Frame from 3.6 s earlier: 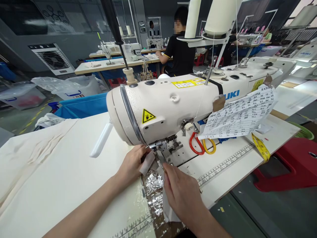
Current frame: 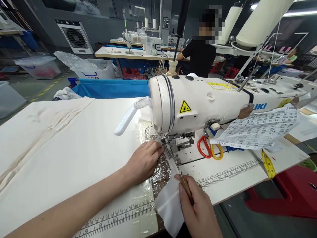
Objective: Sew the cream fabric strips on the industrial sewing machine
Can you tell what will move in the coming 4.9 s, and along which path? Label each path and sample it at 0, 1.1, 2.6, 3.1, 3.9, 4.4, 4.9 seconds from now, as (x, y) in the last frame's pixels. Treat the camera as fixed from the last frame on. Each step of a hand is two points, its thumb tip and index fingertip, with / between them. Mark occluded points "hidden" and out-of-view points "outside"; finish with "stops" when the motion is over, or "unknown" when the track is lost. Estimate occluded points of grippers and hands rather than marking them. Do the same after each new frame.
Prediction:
sheer cream fabric strip: (169, 200) (157, 193) (159, 170) (160, 169) (160, 170) (161, 177) (169, 198)
wooden-handled awl: (183, 180) (162, 181) (172, 161) (173, 161) (172, 161) (173, 164) (183, 201)
left hand: (157, 153)/(166, 150) (161, 155)/(164, 151) (161, 144)/(161, 147) (160, 143)/(159, 147) (161, 143)/(158, 148) (159, 149)/(166, 152) (162, 160)/(167, 151)
right hand: (181, 186)/(174, 181) (169, 188)/(158, 175) (177, 166)/(171, 157) (176, 168)/(171, 158) (176, 166)/(172, 157) (179, 174)/(174, 163) (190, 212)/(180, 195)

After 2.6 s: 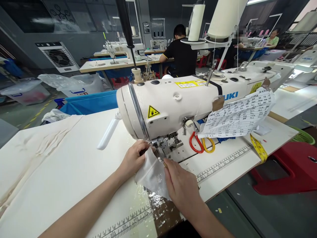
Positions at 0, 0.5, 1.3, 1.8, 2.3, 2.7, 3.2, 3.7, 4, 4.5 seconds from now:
sheer cream fabric strip: (153, 175) (153, 173) (154, 174) (155, 181) (165, 201) (167, 200) (167, 199) (166, 194) (164, 190) (157, 175)
wooden-handled awl: (164, 163) (164, 163) (165, 163) (165, 166) (178, 201) (178, 199) (176, 188) (170, 183) (167, 180) (161, 172)
left hand: (151, 149)/(153, 152) (150, 148)/(150, 152) (151, 148)/(150, 152) (149, 154)/(158, 155) (154, 165)/(159, 154) (154, 168)/(159, 155) (156, 168)/(159, 153) (159, 175)/(162, 159) (158, 174)/(162, 157) (152, 164)/(156, 151)
right hand: (168, 167)/(163, 159) (168, 169)/(163, 160) (168, 168)/(164, 160) (172, 175)/(167, 164) (186, 210)/(175, 196) (186, 208)/(175, 193) (183, 196)/(172, 185) (180, 189)/(169, 179) (176, 186)/(166, 177) (168, 179)/(161, 172)

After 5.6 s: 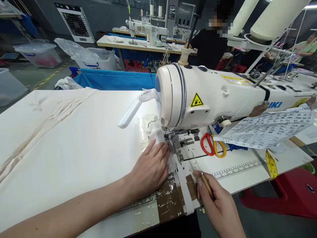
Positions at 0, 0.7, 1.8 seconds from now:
sheer cream fabric strip: (171, 159) (156, 135) (154, 128)
wooden-handled awl: (204, 178) (204, 179) (166, 164)
left hand: (170, 164)/(171, 149) (170, 167)/(172, 150) (165, 156)/(167, 147)
right hand: (198, 180)/(193, 176) (198, 180)/(193, 173) (169, 169)/(164, 162)

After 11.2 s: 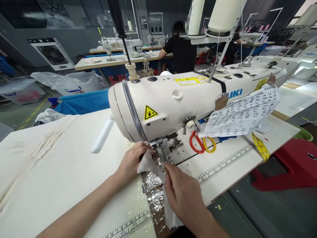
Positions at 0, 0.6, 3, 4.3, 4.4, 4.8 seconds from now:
sheer cream fabric strip: (159, 176) (158, 175) (172, 219) (160, 204) (159, 202) (149, 210)
wooden-handled awl: (164, 168) (163, 166) (189, 201) (170, 173) (169, 174) (151, 193)
left hand: (151, 152)/(153, 154) (151, 150)/(152, 153) (148, 161)/(158, 156) (149, 162)/(156, 156) (149, 161)/(156, 155) (152, 160)/(156, 156)
right hand: (169, 174)/(163, 164) (168, 173)/(162, 163) (182, 207)/(178, 197) (169, 178)/(164, 179) (169, 179)/(164, 179) (154, 198)/(142, 188)

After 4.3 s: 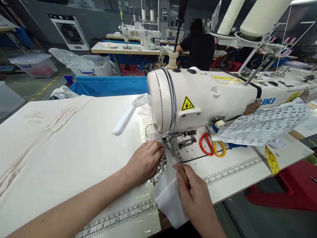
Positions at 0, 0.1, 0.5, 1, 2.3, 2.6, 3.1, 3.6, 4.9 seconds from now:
sheer cream fabric strip: (168, 195) (167, 193) (159, 198) (164, 177) (161, 167) (161, 167) (162, 167) (162, 169) (173, 200)
wooden-handled awl: (180, 169) (179, 169) (164, 183) (180, 172) (173, 159) (173, 159) (174, 159) (172, 159) (191, 205)
left hand: (160, 154)/(166, 150) (160, 153)/(166, 149) (162, 153)/(166, 150) (158, 141)/(162, 145) (159, 142)/(161, 146) (161, 142)/(160, 146) (161, 141)/(158, 146) (157, 145)/(161, 142) (162, 156)/(167, 149)
right hand: (179, 173)/(173, 172) (179, 173)/(173, 173) (167, 188)/(157, 177) (180, 177)/(177, 165) (178, 165)/(173, 156) (177, 165)/(173, 155) (177, 166)/(173, 155) (177, 165)/(173, 155) (196, 214)/(186, 197)

